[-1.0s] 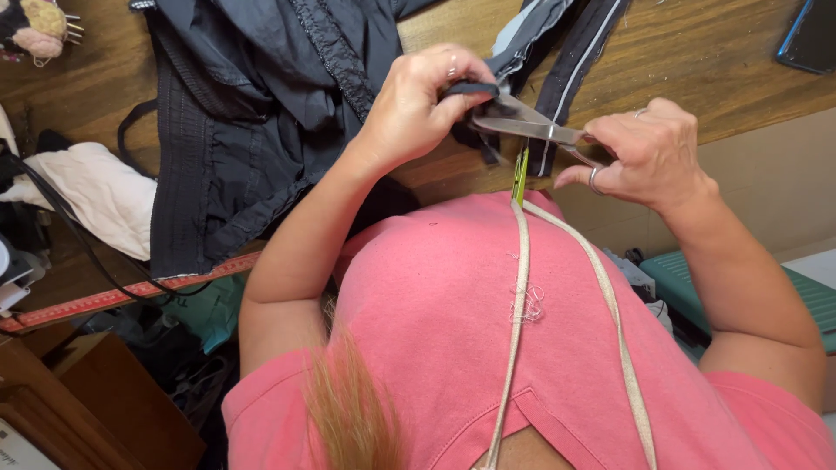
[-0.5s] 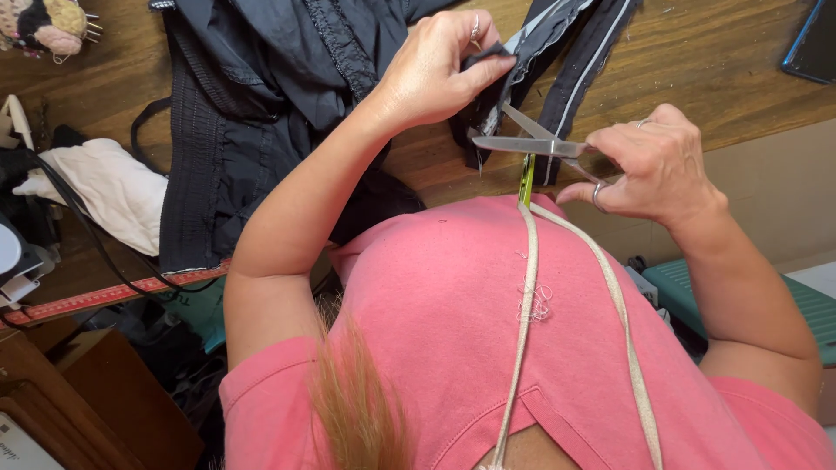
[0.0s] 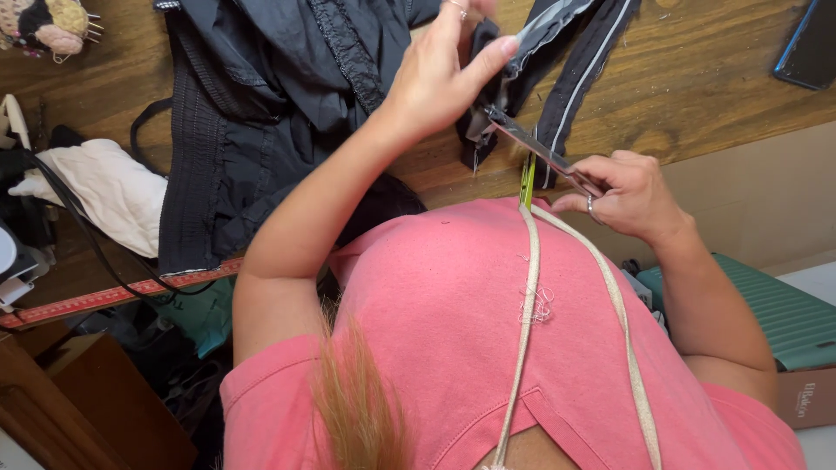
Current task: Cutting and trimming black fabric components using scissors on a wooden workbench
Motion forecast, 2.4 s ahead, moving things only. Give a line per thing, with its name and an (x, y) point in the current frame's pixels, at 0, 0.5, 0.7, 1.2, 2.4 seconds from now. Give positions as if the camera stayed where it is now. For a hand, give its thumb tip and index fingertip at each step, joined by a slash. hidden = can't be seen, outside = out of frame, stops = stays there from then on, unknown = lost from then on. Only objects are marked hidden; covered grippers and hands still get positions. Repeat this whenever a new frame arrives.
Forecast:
metal scissors: (549, 155) (550, 160) (572, 151) (550, 79) (581, 51)
black fabric strip with gray lining: (517, 55) (502, 66) (501, 60) (508, 70) (513, 56)
left hand: (511, 45)/(491, 24) (490, 113)/(487, 127) (482, 110)/(495, 100) (486, 124)/(477, 96) (503, 116)/(489, 83)
right hand: (554, 209)/(575, 182) (548, 207)/(570, 180) (555, 192)/(578, 171) (507, 99)/(536, 97) (502, 93)/(548, 69)

